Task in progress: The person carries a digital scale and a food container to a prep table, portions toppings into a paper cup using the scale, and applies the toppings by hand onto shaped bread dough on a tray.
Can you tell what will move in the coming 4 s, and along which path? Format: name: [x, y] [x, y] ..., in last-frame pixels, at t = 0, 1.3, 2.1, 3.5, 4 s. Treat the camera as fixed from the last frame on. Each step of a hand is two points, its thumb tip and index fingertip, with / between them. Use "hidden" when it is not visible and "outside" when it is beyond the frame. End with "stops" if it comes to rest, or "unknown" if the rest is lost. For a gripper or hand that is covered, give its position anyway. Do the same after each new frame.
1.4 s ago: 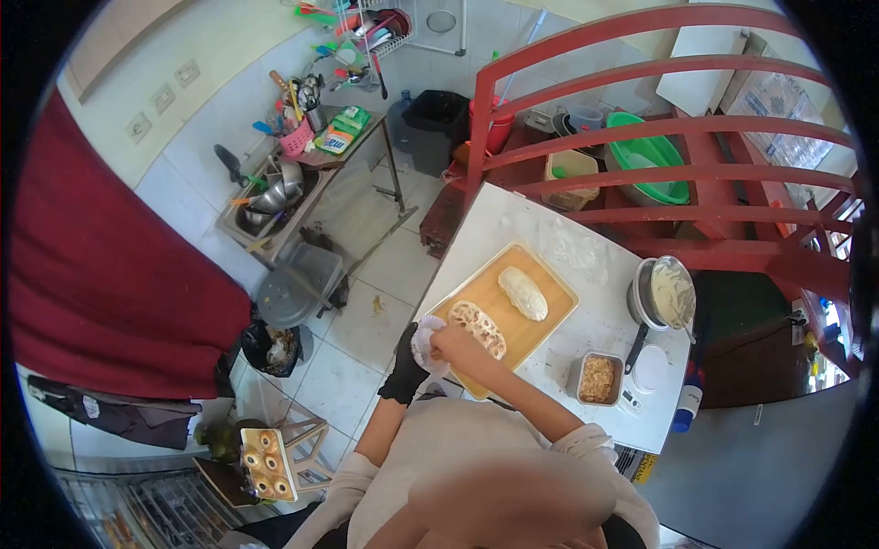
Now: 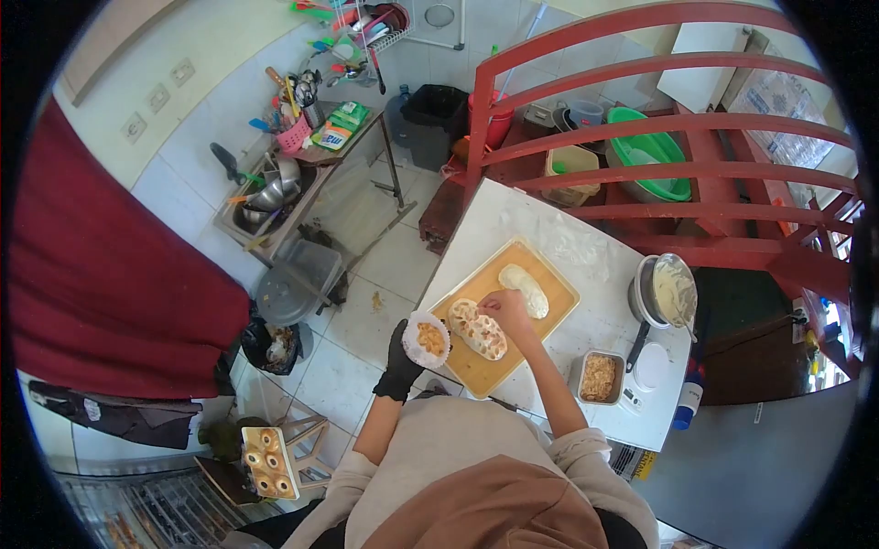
left hand: [404, 320]/[425, 315] [410, 327]/[426, 319] [444, 342]/[440, 324] [409, 321]/[428, 315] [411, 327]/[427, 318]
right hand: [482, 308]/[482, 302] [480, 297]/[477, 292] [440, 357]/[436, 350] [466, 301]/[464, 293] [467, 292]/[465, 290]

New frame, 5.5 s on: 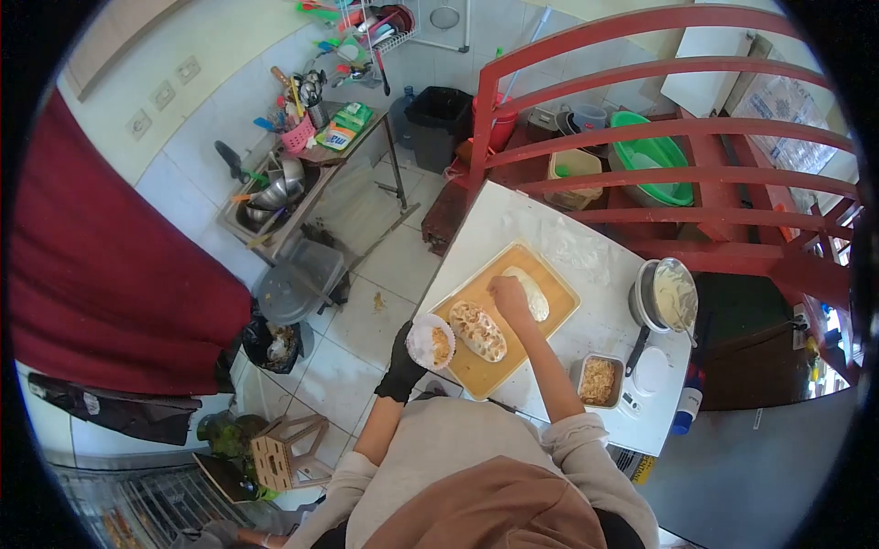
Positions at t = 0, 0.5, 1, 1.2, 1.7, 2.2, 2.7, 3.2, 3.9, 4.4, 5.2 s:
left hand: [418, 329]/[428, 321] [425, 331]/[431, 322] [423, 326]/[430, 317] [414, 321]/[429, 318] [448, 338]/[444, 316] [442, 344]/[439, 328] [408, 328]/[424, 322] [400, 330]/[417, 324] [427, 343]/[424, 327] [423, 337]/[423, 325] [417, 337]/[419, 329]
right hand: [495, 285]/[490, 284] [496, 303]/[496, 302] [494, 305]/[495, 299] [489, 313]/[491, 306] [451, 341]/[447, 332] [433, 352]/[432, 350] [459, 293]/[456, 293] [462, 295]/[460, 290] [426, 361]/[423, 357] [448, 305]/[446, 299] [455, 320]/[455, 310]

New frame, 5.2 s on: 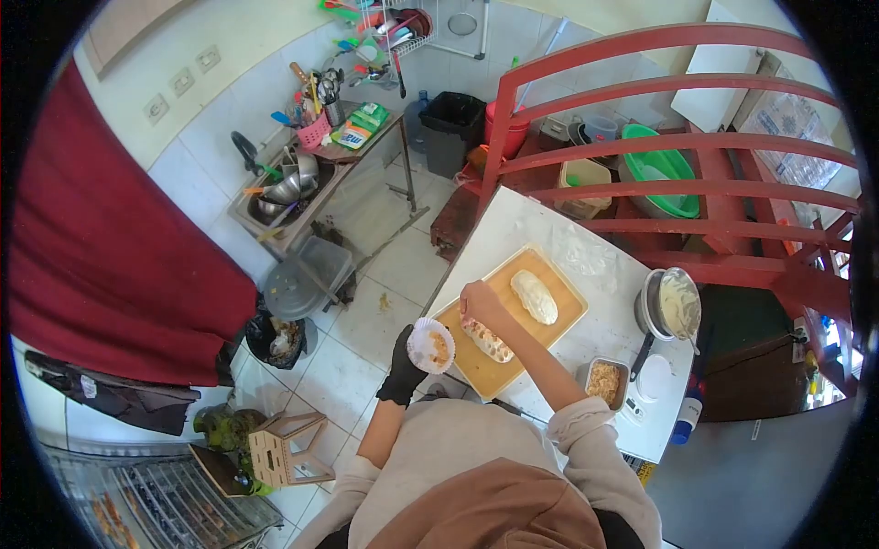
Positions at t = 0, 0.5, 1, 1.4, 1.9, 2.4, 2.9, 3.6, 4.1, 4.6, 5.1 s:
white paper cup: [431, 346] [435, 347] [431, 352] [435, 363] [432, 373] [437, 362] [445, 341] [456, 358] stops
left hand: [428, 335]/[430, 327] [433, 336]/[432, 325] [438, 349]/[438, 336] [418, 346]/[434, 339] [424, 367]/[428, 355] [414, 346]/[433, 337] [433, 318]/[451, 318] [465, 357]/[463, 347] [446, 340]/[451, 338] stops
right hand: [466, 320]/[466, 310] [457, 310]/[455, 304] [438, 361]/[437, 359] [466, 310]/[463, 306] [467, 315]/[465, 312] [480, 324]/[481, 320] [465, 336]/[458, 320] [460, 370]/[457, 368] [491, 337]/[491, 332] [499, 342]/[500, 338] [501, 338]/[502, 334]

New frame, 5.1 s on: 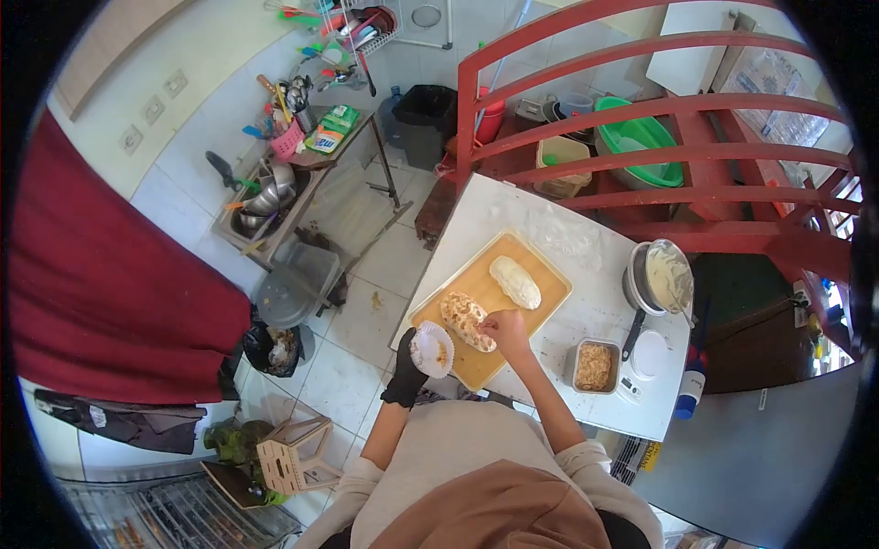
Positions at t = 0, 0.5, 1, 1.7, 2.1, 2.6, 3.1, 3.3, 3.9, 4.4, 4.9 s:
white paper cup: [433, 349] [431, 350] [440, 348] [447, 358] [448, 354] [443, 352] [441, 352] [441, 351] [420, 342] [413, 349] [410, 353]
left hand: [428, 336]/[429, 329] [424, 335]/[427, 329] [429, 332]/[439, 326] [460, 367]/[457, 350] [461, 355]/[462, 344] [425, 328]/[444, 327] [426, 332]/[443, 331] [426, 329]/[443, 328] [392, 326]/[414, 318] [385, 335]/[407, 325] [382, 338]/[404, 328]
right hand: [482, 328]/[483, 323] [490, 330]/[488, 328] [479, 328]/[474, 323] [452, 379]/[451, 373] [457, 368]/[455, 363] [486, 314]/[486, 311] [482, 302]/[480, 296] [485, 303]/[482, 299] [473, 371]/[475, 366] [468, 366]/[470, 358] [465, 367]/[467, 356]

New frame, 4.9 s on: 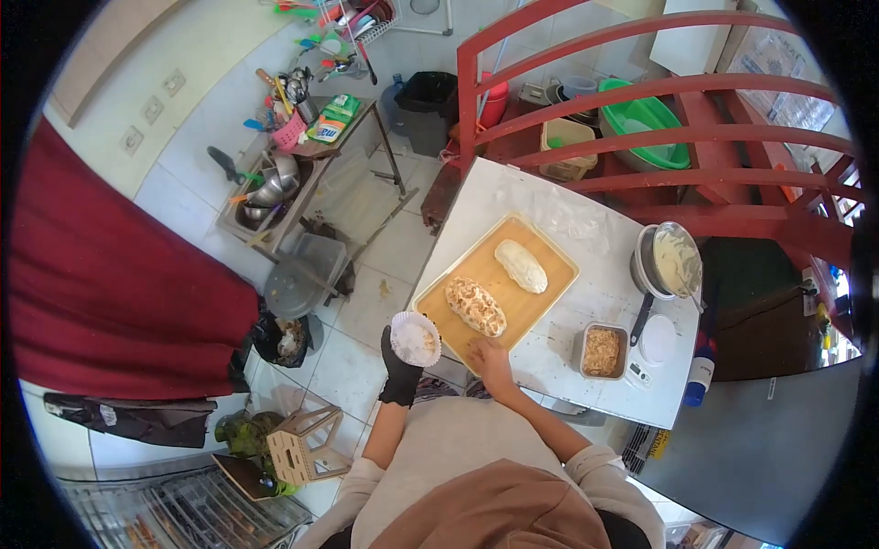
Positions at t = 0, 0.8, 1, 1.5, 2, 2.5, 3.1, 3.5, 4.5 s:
white paper cup: [415, 339] [416, 338] [415, 336] [419, 334] [423, 330] [424, 327] [422, 328] [433, 325] [459, 340]
left hand: [387, 325]/[409, 314] [389, 323]/[410, 314] [390, 323]/[411, 312] [392, 318]/[416, 308] [396, 315]/[420, 305] [398, 315]/[421, 304] [397, 314]/[419, 303] [403, 310]/[426, 300] [450, 319]/[464, 315]
right hand: [471, 353]/[473, 342] [473, 353]/[478, 348] [476, 352]/[480, 348] [476, 355]/[480, 353] [471, 354]/[475, 351] [497, 331]/[498, 332] [506, 310]/[508, 307] [497, 312]/[502, 310] [474, 345]/[474, 339]

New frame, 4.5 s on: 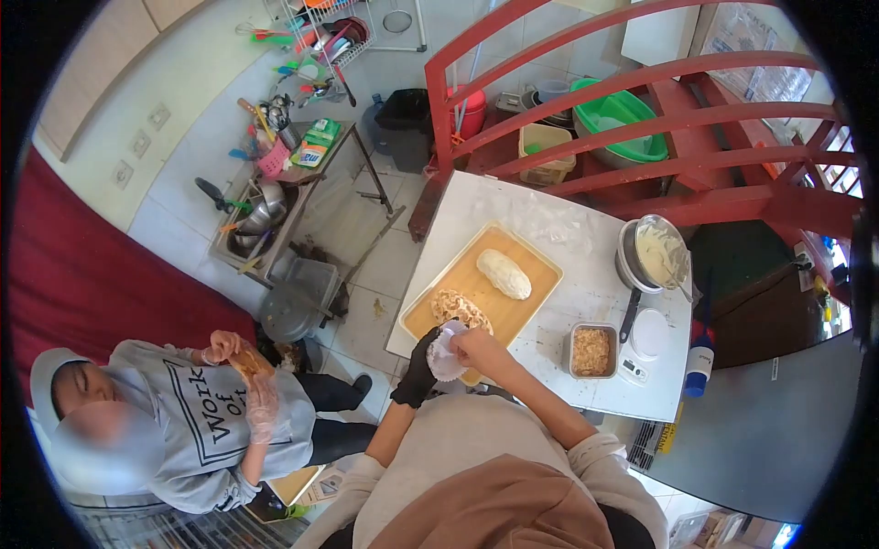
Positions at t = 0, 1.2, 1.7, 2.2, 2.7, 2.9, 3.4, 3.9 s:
white paper cup: [446, 351] [426, 340] [433, 337] [435, 347] [449, 352] [454, 346] [439, 347] [406, 361]
left hand: [436, 331]/[450, 326] [402, 322]/[421, 316] [410, 316]/[429, 312] [409, 330]/[427, 323] [425, 335]/[441, 329] [427, 331]/[444, 322] [410, 335]/[428, 322] [376, 353]/[395, 338]
right hand: [460, 355]/[460, 349] [507, 301]/[502, 298] [599, 336]/[597, 333] [591, 336]/[593, 332] [586, 337]/[589, 330] [592, 336]/[595, 330] [554, 320]/[554, 316] [466, 298]/[465, 295]

